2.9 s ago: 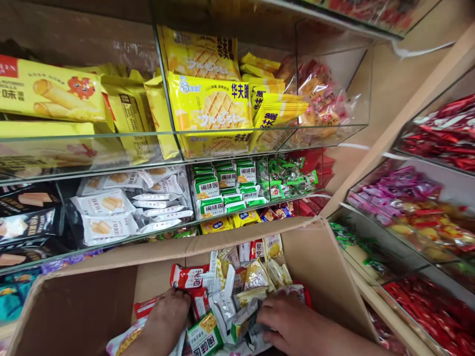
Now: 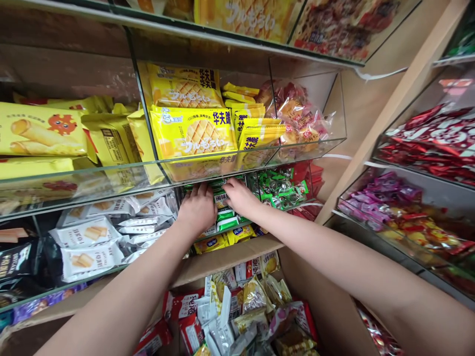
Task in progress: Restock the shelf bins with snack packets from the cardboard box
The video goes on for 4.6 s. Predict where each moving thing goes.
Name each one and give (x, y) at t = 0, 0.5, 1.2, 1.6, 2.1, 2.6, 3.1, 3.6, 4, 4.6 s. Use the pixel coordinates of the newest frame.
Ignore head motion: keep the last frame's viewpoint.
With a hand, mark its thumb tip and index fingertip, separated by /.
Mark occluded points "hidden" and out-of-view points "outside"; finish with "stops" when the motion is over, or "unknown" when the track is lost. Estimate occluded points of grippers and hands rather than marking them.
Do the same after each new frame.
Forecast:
green and white cracker packet: outside outside outside outside outside outside outside outside (237, 276) (233, 192)
left hand: (215, 203)/(210, 188) (218, 199)/(215, 185) (220, 198)/(225, 181) (220, 199)/(233, 189) (223, 201)/(226, 180) outside/(205, 344) outside outside/(222, 349) unknown
right hand: (226, 200)/(222, 193) (224, 200)/(224, 187) (229, 204)/(230, 201) (236, 201)/(233, 199) (242, 200)/(240, 198) (258, 303)/(250, 305) (249, 324)/(233, 304) (219, 322)/(229, 341) (249, 280)/(243, 261) (239, 191)/(236, 192)

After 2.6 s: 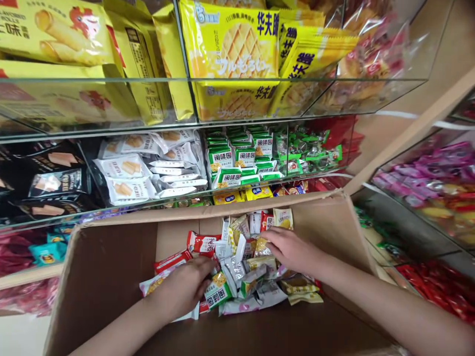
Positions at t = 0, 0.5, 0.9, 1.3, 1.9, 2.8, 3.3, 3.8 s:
green and white cracker packet: (219, 290) (218, 292) (243, 273) (269, 200) (258, 142) hidden hidden hidden
green and white cracker packet: (254, 280) (254, 280) (254, 280) (254, 280) (254, 280) (254, 280) (257, 266) (262, 247)
left hand: (207, 281)/(220, 266) (212, 298)/(216, 286) (241, 279)/(238, 268) unknown
right hand: (270, 245)/(262, 246) (259, 259)/(246, 244) (238, 249)/(245, 264) (273, 216)/(266, 202) (263, 143)/(259, 146) (279, 164)/(271, 165) (265, 274)/(259, 271) (270, 259)/(260, 237)

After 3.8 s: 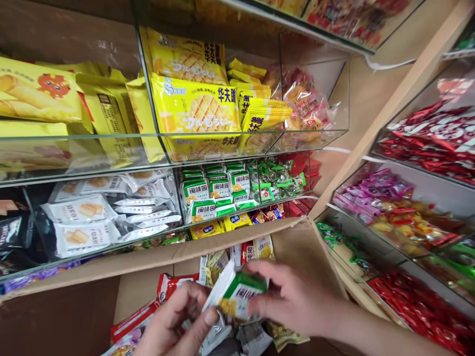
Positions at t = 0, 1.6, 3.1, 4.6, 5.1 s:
green and white cracker packet: (237, 294) (223, 190) (225, 194) stops
green and white cracker packet: hidden hidden (170, 337) (246, 313) (250, 194)
left hand: (213, 308)/(208, 311) (211, 205)/(212, 183) (181, 333)/(186, 321) unknown
right hand: (247, 306)/(237, 279) (227, 196)/(223, 182) (233, 217)/(227, 213) (257, 347)/(242, 297) (259, 196)/(249, 180)

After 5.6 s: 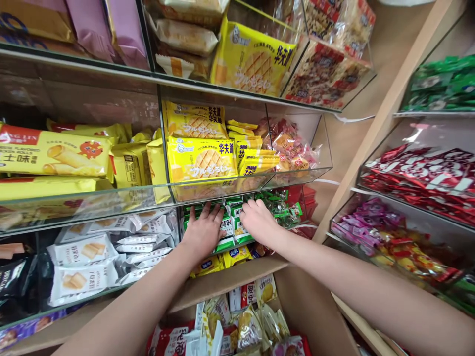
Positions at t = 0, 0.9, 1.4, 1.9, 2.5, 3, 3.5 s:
left hand: (223, 229)/(224, 210) outside outside outside outside unknown
right hand: (244, 216)/(244, 218) (267, 328)/(257, 331) outside unknown

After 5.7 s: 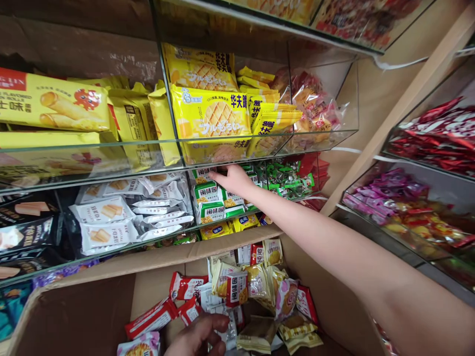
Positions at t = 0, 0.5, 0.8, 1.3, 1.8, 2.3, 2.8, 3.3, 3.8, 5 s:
green and white cracker packet: (229, 328) (229, 328) (229, 328) (222, 337) (220, 343) (248, 242) (265, 185) (255, 190) (234, 170) (233, 169)
right hand: (209, 173)/(210, 170) (250, 323)/(253, 322) (269, 330)/(256, 328) (228, 320)/(218, 313) (245, 321)/(229, 324) (255, 261)/(250, 248) (273, 191)/(272, 175) (264, 193)/(262, 184) (239, 173)/(242, 164) (238, 169)/(239, 163)

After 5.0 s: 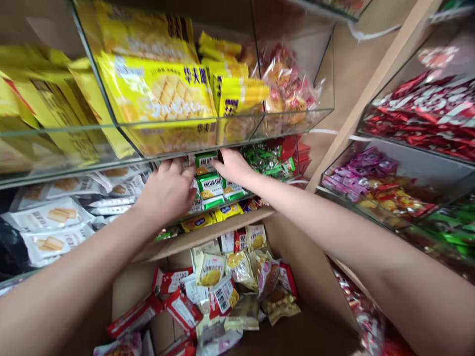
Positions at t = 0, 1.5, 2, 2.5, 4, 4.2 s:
pink round-cracker packet: (267, 278) hidden hidden (214, 285) (212, 300) (212, 300)
pale yellow biscuit packet: (211, 270) (211, 270) (211, 277) (176, 297) (127, 314) (127, 314)
left hand: (195, 189)/(194, 166) outside/(196, 335) (211, 277)/(215, 265) (169, 300)/(179, 286) unknown
right hand: (212, 162)/(213, 155) (242, 288)/(230, 289) (255, 295)/(242, 265) (221, 276)/(211, 260) (261, 286)/(249, 273) (248, 279)/(232, 262)

